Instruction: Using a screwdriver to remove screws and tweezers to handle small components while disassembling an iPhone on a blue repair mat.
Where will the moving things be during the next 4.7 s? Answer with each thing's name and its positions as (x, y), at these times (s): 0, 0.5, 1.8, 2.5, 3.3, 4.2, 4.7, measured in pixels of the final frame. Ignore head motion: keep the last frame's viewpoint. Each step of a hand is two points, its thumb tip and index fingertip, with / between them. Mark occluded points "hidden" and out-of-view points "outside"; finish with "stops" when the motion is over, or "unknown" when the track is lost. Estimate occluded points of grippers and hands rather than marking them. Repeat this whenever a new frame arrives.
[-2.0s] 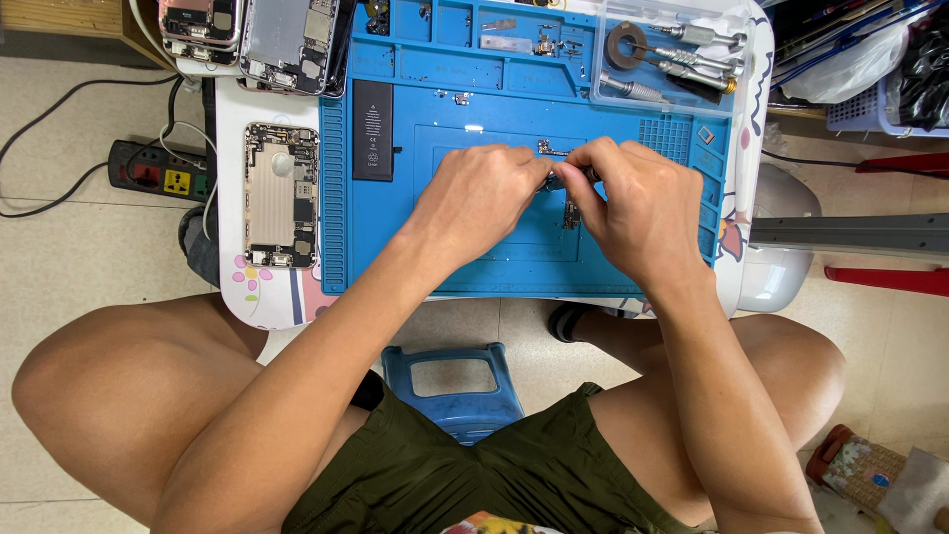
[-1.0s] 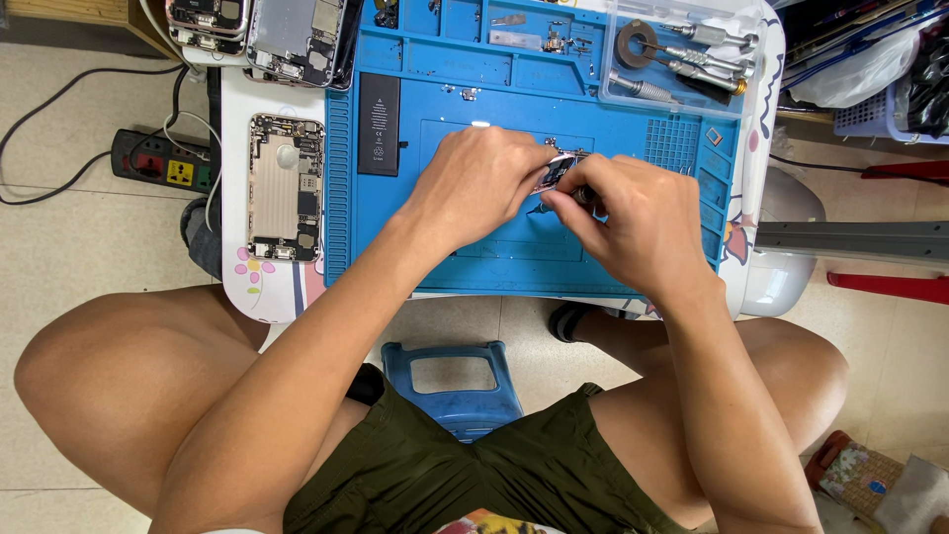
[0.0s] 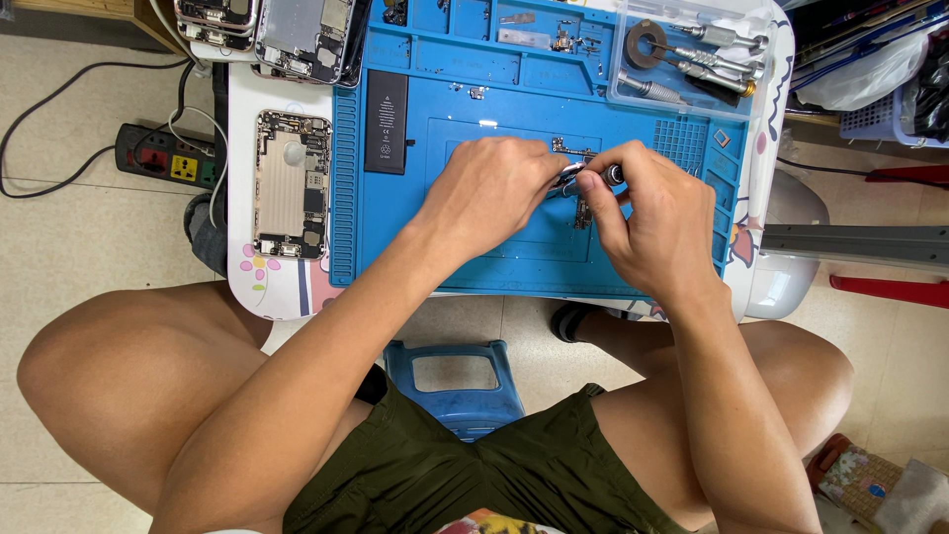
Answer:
blue-handled screwdriver: (595, 179) (586, 179) (569, 181) (565, 178) (569, 179) (711, 75) (696, 87)
left hand: (548, 168)/(556, 177) (548, 162)/(553, 172) (538, 166)/(543, 181) (533, 163)/(536, 181) (538, 166)/(541, 179) stops
right hand: (586, 172)/(587, 173) (569, 173)/(572, 171) (554, 177)/(559, 172) (556, 178)/(555, 164) (558, 175)/(558, 162) (724, 85)/(719, 64) (748, 46)/(747, 35)

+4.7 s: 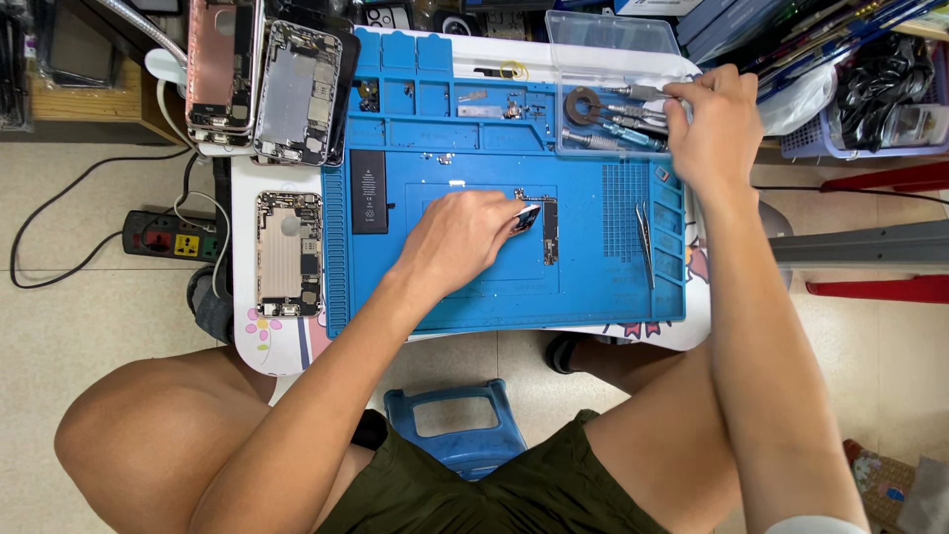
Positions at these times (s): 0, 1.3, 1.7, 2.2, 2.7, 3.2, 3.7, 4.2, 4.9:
silver-handled screwdriver: (648, 93) (544, 211) (541, 209) (539, 211) (536, 213) (534, 213) (531, 213) (528, 214) (518, 218)
left hand: (514, 223)/(510, 227) (512, 219)/(517, 220) (509, 216)/(514, 221) (507, 215)/(512, 221) (505, 215)/(510, 224) (501, 216)/(502, 230) (501, 216)/(503, 230) (500, 214)/(504, 227) (492, 211)/(495, 228)
right hand: (669, 102)/(667, 94) (536, 212)/(539, 212) (530, 211)/(534, 211) (528, 212)/(532, 211) (525, 212)/(529, 210) (528, 205)/(523, 204) (528, 202)/(529, 207) (533, 212)/(525, 203) (520, 224)/(514, 207)

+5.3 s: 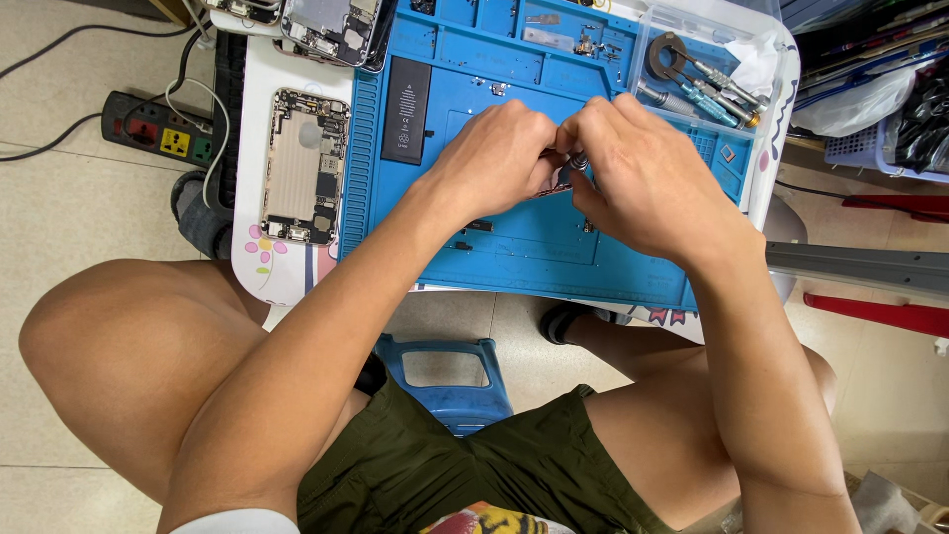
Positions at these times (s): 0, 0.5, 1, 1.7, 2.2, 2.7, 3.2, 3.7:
left hand: (536, 164)/(527, 180) (541, 160)/(529, 179) (556, 168)/(543, 182) (553, 169)/(544, 189) (551, 171)/(543, 187) (556, 167)/(547, 188) (551, 165)/(548, 186) (546, 167)/(550, 190)
right hand: (584, 167)/(580, 150) (597, 171)/(587, 162) (573, 179)/(596, 158) (589, 179)/(590, 162) (579, 181)/(594, 165) (584, 182)/(599, 160) (570, 186)/(586, 173) (572, 186)/(586, 171)

